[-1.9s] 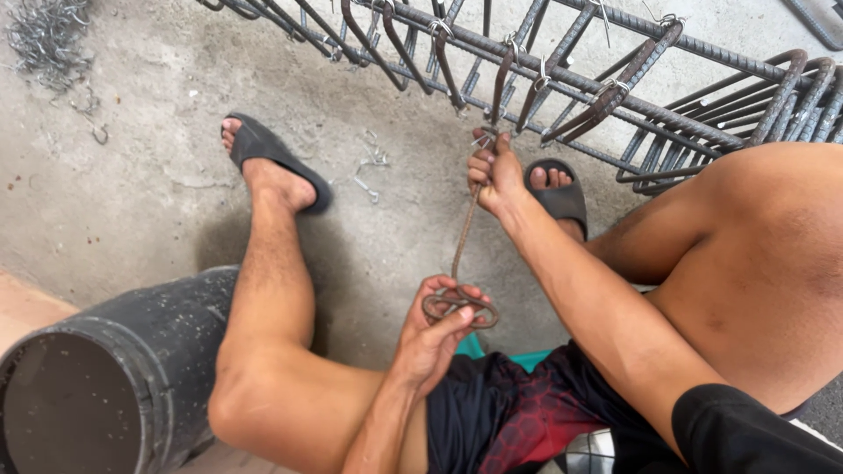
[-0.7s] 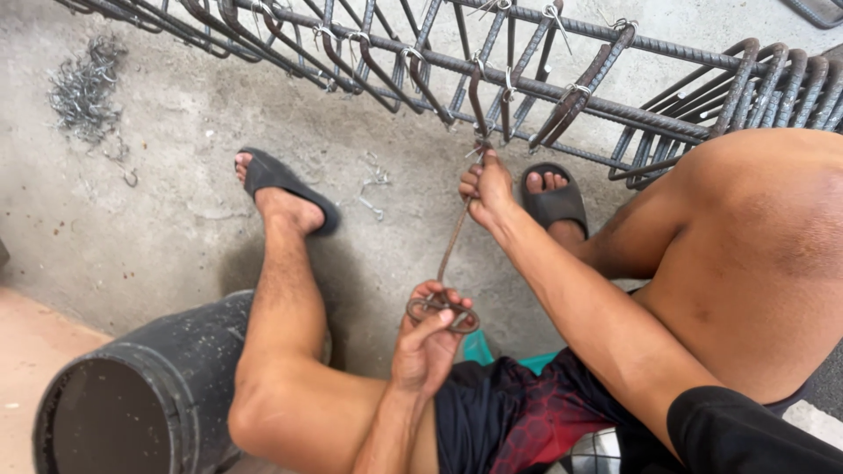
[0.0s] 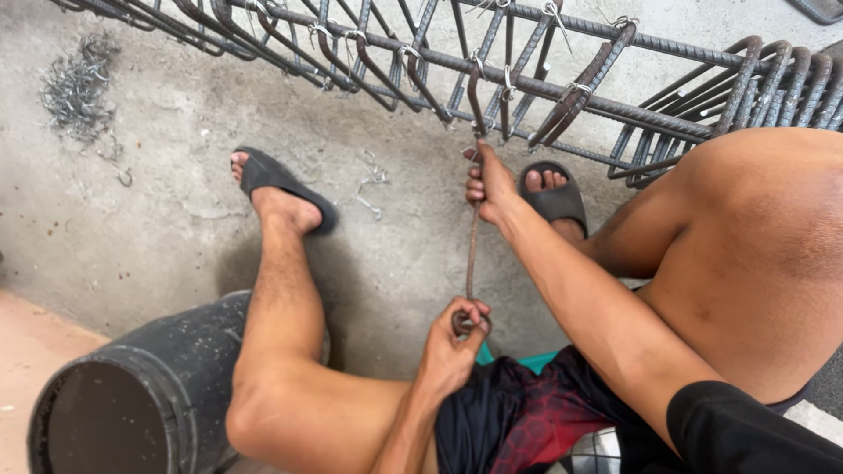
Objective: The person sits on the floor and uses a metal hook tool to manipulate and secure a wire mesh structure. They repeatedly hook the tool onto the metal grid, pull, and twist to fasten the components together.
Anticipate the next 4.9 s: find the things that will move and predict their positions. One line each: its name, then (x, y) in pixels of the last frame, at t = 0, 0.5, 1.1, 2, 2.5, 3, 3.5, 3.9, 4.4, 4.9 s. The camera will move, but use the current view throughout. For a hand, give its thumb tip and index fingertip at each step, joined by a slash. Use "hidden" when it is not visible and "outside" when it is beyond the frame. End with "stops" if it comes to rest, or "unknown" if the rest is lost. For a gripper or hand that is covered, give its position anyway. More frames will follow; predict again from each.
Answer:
metal hook tool with looped handle: (472, 250) (475, 252) (468, 247) (438, 239) (426, 230) (425, 215) (429, 223) (401, 216) (359, 204) (331, 214)
left hand: (484, 330)/(477, 326) (477, 338)/(482, 328) (474, 337)/(465, 301) (404, 285)/(404, 289) (396, 278)/(373, 268) (387, 266)/(357, 247) (409, 259)/(399, 231) (382, 233)/(365, 203) (334, 213)/(308, 183) (313, 226)/(285, 200)
right hand: (484, 141)/(469, 154) (475, 143)/(467, 164) (478, 142)/(472, 152) (477, 140)/(473, 147) (476, 138)/(464, 144) (476, 136)/(461, 134) (480, 139)/(471, 137) (481, 187)/(482, 184) (481, 156)/(503, 109) (481, 143)/(498, 113)

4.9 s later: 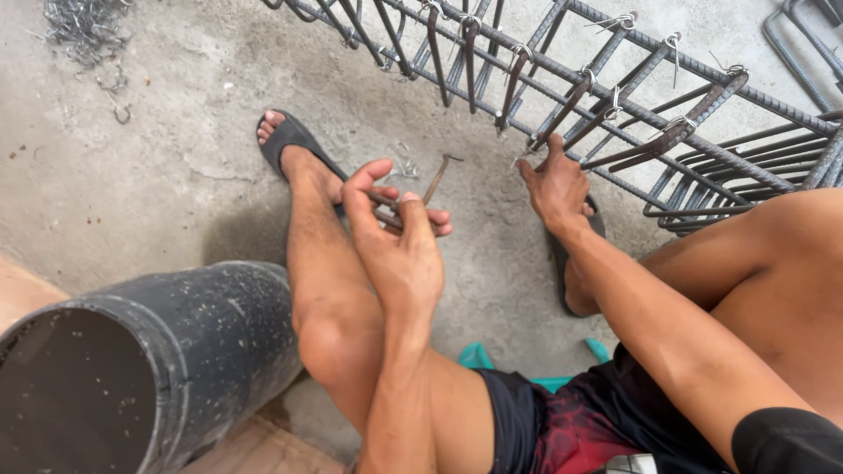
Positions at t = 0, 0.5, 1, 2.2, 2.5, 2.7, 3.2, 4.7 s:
metal hook tool with looped handle: (428, 194) (415, 189) (421, 193) (427, 195) (421, 194) (420, 193) (419, 195) (288, 126)
left hand: (407, 201)/(383, 168) (394, 199)/(367, 168) (399, 202)/(374, 174) (401, 205)/(378, 177) (391, 208)/(364, 166) (395, 198)/(324, 156) (393, 185)/(357, 148) (269, 164)/(144, 11)
right hand: (522, 166)/(543, 143) (519, 177)/(547, 151) (507, 175)/(540, 143) (511, 141)/(527, 149) (514, 150)/(528, 145) (476, 169)/(512, 155) outside (684, 204)/(745, 69)

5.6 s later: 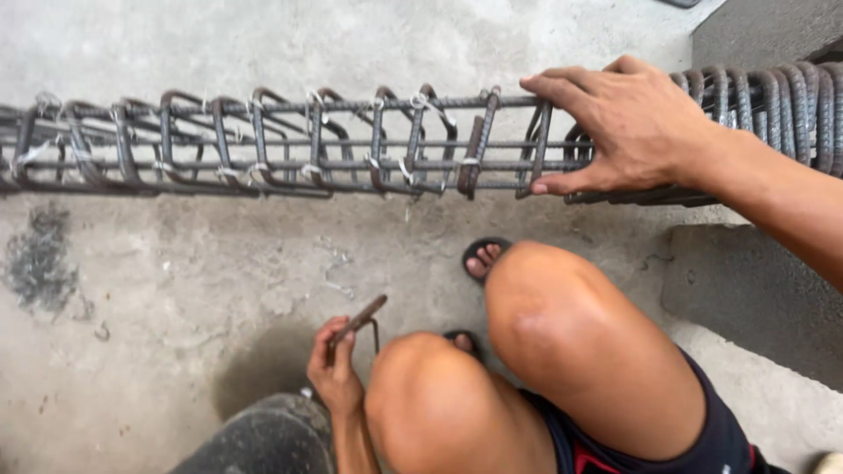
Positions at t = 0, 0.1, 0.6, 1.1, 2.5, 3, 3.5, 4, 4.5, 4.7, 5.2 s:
metal hook tool with looped handle: (373, 329) (368, 335) (404, 315) (345, 287) (473, 205) (488, 179) (489, 210) (502, 219) (498, 207) (505, 222) (508, 236)
rectangular rebar stirrup: (533, 145) (533, 153) (536, 159) (525, 152) (495, 153) (508, 163) (517, 165) (514, 161) (513, 166) (514, 165) (520, 169)
left hand: (348, 338)/(346, 330) (340, 350)/(341, 337) (397, 362)/(394, 344) (348, 383)/(343, 363) (479, 250)/(472, 232) (489, 219)/(488, 210) (495, 248)/(500, 242) (496, 281)/(496, 268) (497, 281)/(505, 289) (502, 291)/(511, 298) (505, 301)/(514, 313)
right hand: (539, 192)/(529, 76) (536, 172)/(527, 87) (543, 148)/(541, 97) (503, 163)/(519, 79) (493, 176)/(508, 92) (497, 200)/(488, 76) (500, 197)/(497, 78) (509, 190)/(489, 72) (509, 189)/(486, 71) (506, 194)/(486, 76) (512, 202)/(492, 84)

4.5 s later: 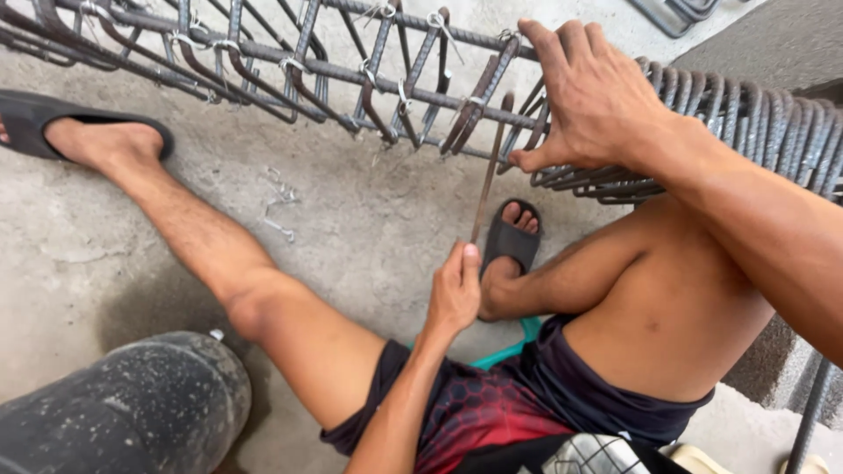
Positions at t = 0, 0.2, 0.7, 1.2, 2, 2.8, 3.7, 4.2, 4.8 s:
metal hook tool with looped handle: (489, 178) (490, 196) (489, 211) (488, 210) (473, 197) (491, 187) (488, 144) (486, 188) (482, 192)
rectangular rebar stirrup: (529, 129) (531, 128) (534, 135) (535, 131) (531, 127) (543, 128) (544, 116) (542, 117) (548, 126)
left hand: (472, 254)/(476, 264) (473, 266)/(478, 275) (474, 276)/(478, 291) (470, 274)/(474, 291) (461, 269)/(467, 289) (475, 249)/(483, 272) (479, 216)/(477, 231) (470, 235)/(466, 255) (462, 246)/(471, 252)
right hand: (516, 154)/(531, 15) (513, 159)/(528, 20) (516, 169)/(530, 34) (520, 158)/(534, 17) (515, 158)/(521, 14) (529, 157)/(527, 11) (524, 162)/(536, 11) stops

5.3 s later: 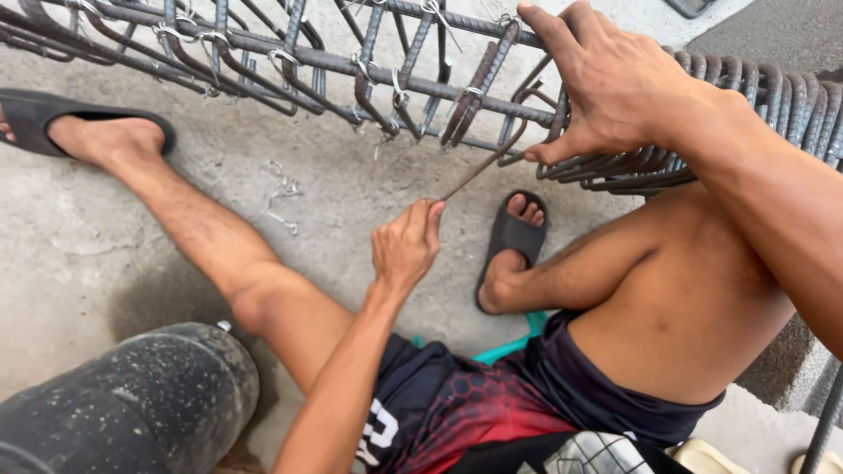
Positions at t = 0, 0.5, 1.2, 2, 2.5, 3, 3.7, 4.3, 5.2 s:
metal hook tool with looped handle: (487, 161) (459, 175) (478, 169) (481, 175) (492, 165) (509, 153) (480, 159) (475, 163) (523, 94)
left hand: (436, 208)/(431, 209) (460, 245)/(464, 249) (481, 228)/(496, 247) (461, 248)/(461, 234) (474, 244)/(475, 233) (486, 229)/(488, 242) (462, 237)/(461, 255) (464, 224)/(460, 234) (485, 246)/(494, 273)
right hand: (538, 156)/(532, 1) (534, 155)/outside (532, 155)/(526, 3) (539, 154)/outside (539, 158)/(541, 1) (532, 156)/outside (535, 153)/outside (537, 154)/outside (589, 39)/(566, 34)

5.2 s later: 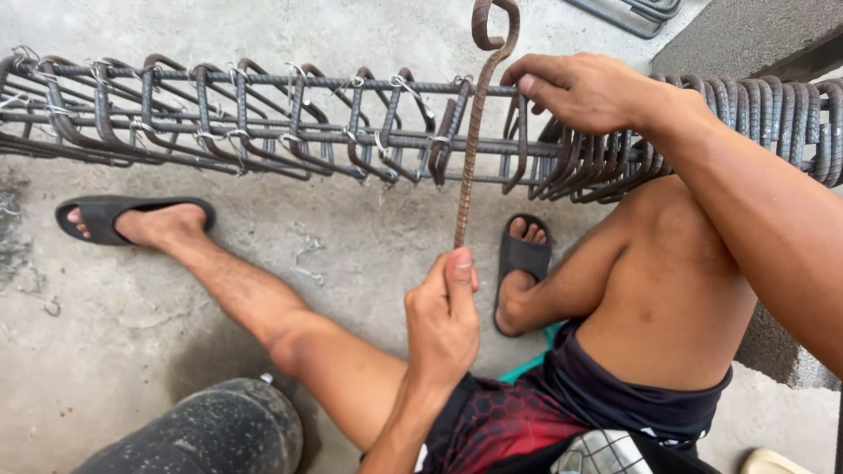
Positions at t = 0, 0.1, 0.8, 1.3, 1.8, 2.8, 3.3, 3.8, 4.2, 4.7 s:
metal hook tool with looped handle: (472, 138) (465, 164) (472, 152) (450, 153) (446, 154) (469, 170) (492, 189) (477, 161) (462, 106) (463, 18)
left hand: (461, 265)/(476, 289) (465, 275)/(479, 296) (471, 275)/(482, 307) (461, 271)/(476, 306) (454, 268)/(468, 307) (442, 292)/(454, 287) (448, 286)/(444, 266) (428, 274)/(425, 260) (421, 212)/(422, 176) (435, 149)/(456, 136)
right hand: (528, 84)/(514, 81) (542, 83)/(521, 82) (545, 93)/(518, 81) (546, 91)/(515, 81) (547, 91)/(513, 81) (551, 87)/(517, 75) (569, 88)/(519, 82) (555, 85)/(518, 82) (498, 162)/(551, 86) (496, 168)/(559, 110)

